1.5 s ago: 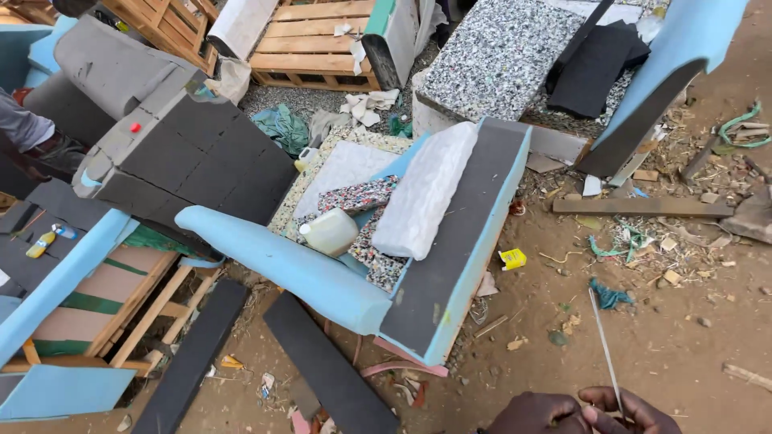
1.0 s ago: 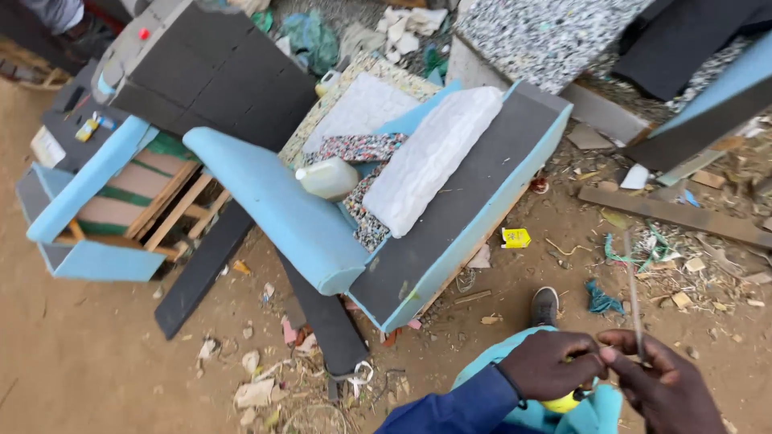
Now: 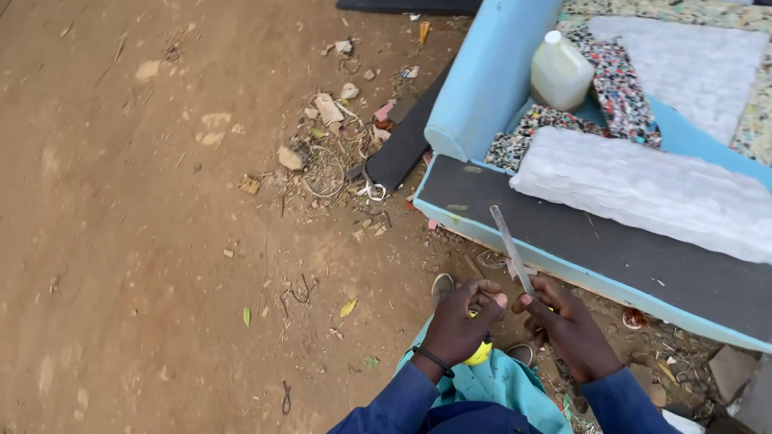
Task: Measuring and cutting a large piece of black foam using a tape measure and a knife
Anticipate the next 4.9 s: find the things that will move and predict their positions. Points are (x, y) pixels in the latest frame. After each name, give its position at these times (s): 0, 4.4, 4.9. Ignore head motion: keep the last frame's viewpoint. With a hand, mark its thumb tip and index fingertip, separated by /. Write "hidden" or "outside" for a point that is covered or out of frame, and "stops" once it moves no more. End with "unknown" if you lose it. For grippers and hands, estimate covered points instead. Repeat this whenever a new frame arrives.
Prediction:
long thin metal knife: (527, 287) hidden outside
yellow tape measure: (478, 351) (246, 17) outside
plastic jerrycan of glue with white cap: (561, 72) hidden outside
left hand: (501, 299)/(499, 293) outside/(265, 3) outside

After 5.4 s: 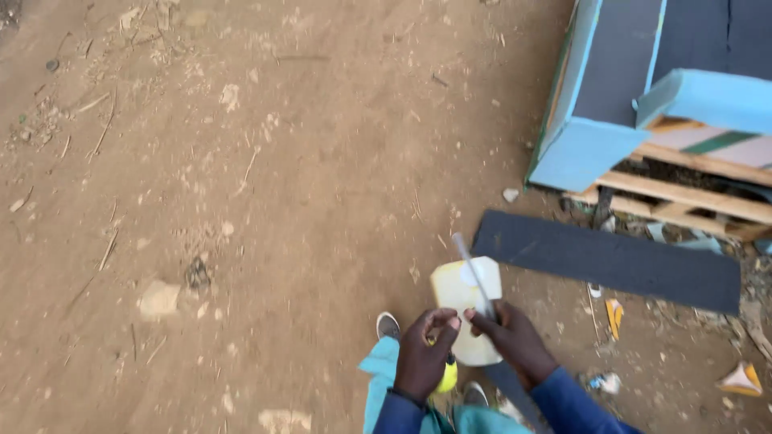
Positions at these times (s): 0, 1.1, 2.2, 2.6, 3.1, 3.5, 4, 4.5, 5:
long thin metal knife: (480, 289) outside outside outside outside outside outside outside outside
yellow tape measure: (446, 376) hidden outside outside outside outside outside outside outside
plastic jerrycan of glue with white cap: (468, 309) (381, 17) outside outside outside outside outside outside outside
left hand: (457, 322)/(458, 320) outside outside outside outside outside outside outside outside
right hand: (468, 315)/(474, 324) outside outside outside outside outside outside outside outside

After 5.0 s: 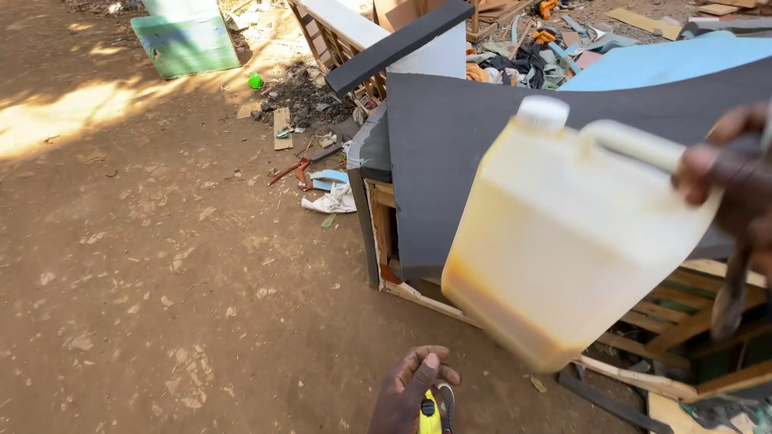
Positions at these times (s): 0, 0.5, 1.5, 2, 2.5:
long thin metal knife: (750, 229) (514, 35) (508, 80) (574, 237) (689, 233)
yellow tape measure: (429, 416) (424, 248) (430, 244) (520, 252) (682, 248)
plastic jerrycan of glue with white cap: (573, 241) (466, 88) (438, 118) stops
left hand: (434, 354)/(446, 357) (424, 208)/(432, 216) (442, 207)/(450, 218) (553, 222)/(561, 229) (690, 217)/(688, 242)
right hand: (692, 153)/(710, 134) (486, 33)/(503, 22) (497, 73)/(495, 84) (574, 248)/(559, 249) outside

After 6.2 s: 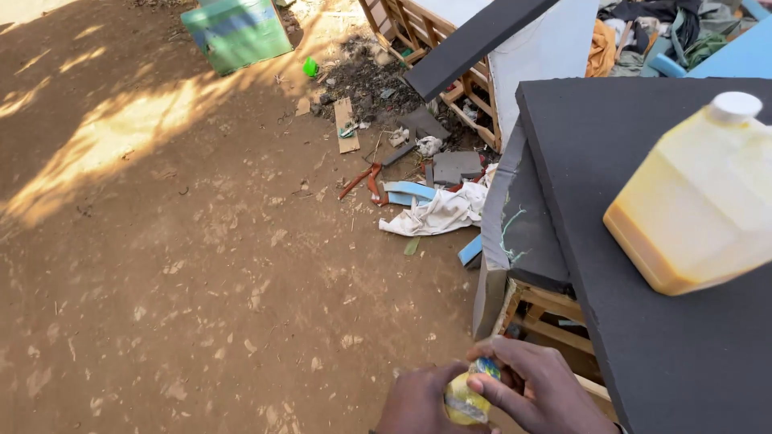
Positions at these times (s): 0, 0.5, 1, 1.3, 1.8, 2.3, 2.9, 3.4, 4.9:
small yellow plastic bottle: (466, 400) (447, 296) (436, 232) (433, 203) (457, 189) (476, 225) (462, 235) (416, 164) (422, 207)
small blue bottle cap: (485, 369) (461, 291) (457, 232) (468, 208) (488, 181) (492, 207) (480, 219) (449, 154) (431, 168)
right hand: (470, 373)/(466, 364) (441, 283)/(468, 297) (444, 221)/(461, 237) (457, 202)/(474, 217) (477, 177)/(489, 188) (481, 196)/(494, 213) (469, 204)/(488, 228) (426, 142)/(450, 158) (410, 159)/(432, 167)

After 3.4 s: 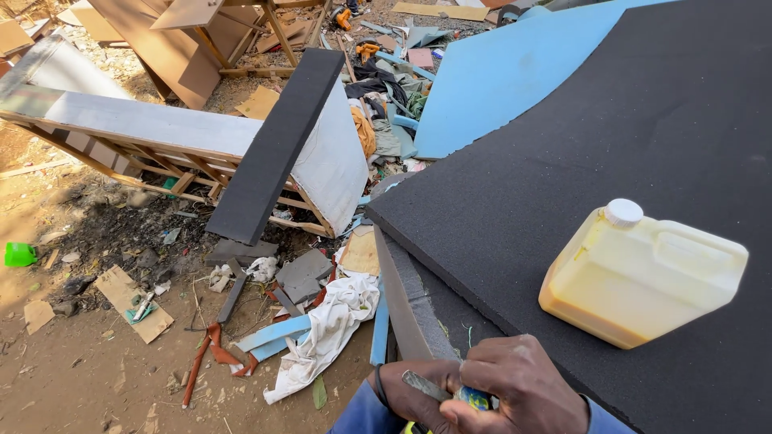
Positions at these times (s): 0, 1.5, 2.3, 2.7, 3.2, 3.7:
small yellow plastic bottle: (422, 424) outside outside outside outside outside
small blue bottle cap: (474, 398) (465, 430) (479, 410) (491, 404) (489, 412) (499, 382)
left hand: (458, 433)/(473, 422) outside outside outside outside/(468, 429) outside/(472, 418)
right hand: (443, 406)/(465, 392) outside/(455, 421) (469, 426)/(467, 402) outside/(460, 379) (482, 425)/(467, 399) (502, 399)/(482, 364)

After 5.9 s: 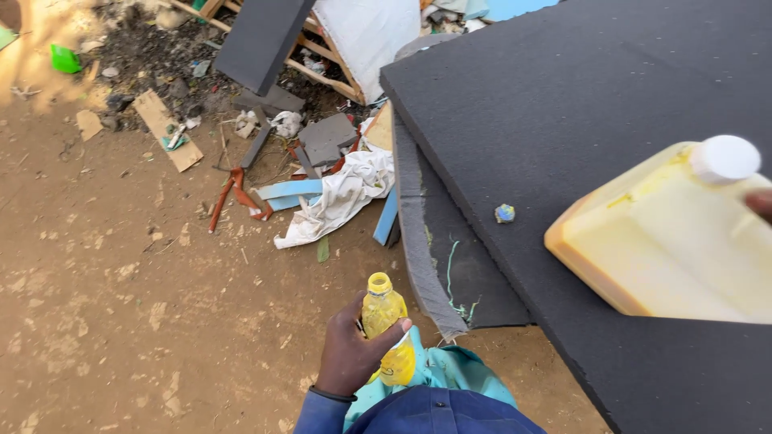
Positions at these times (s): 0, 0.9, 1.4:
small yellow plastic bottle: (387, 332) (407, 325) (392, 334)
left hand: (407, 321)/(393, 310) (429, 322)/(415, 308) (413, 330)/(397, 319)
right hand: (721, 197)/(716, 161) (708, 200)/(705, 115) (738, 184)/(699, 168)

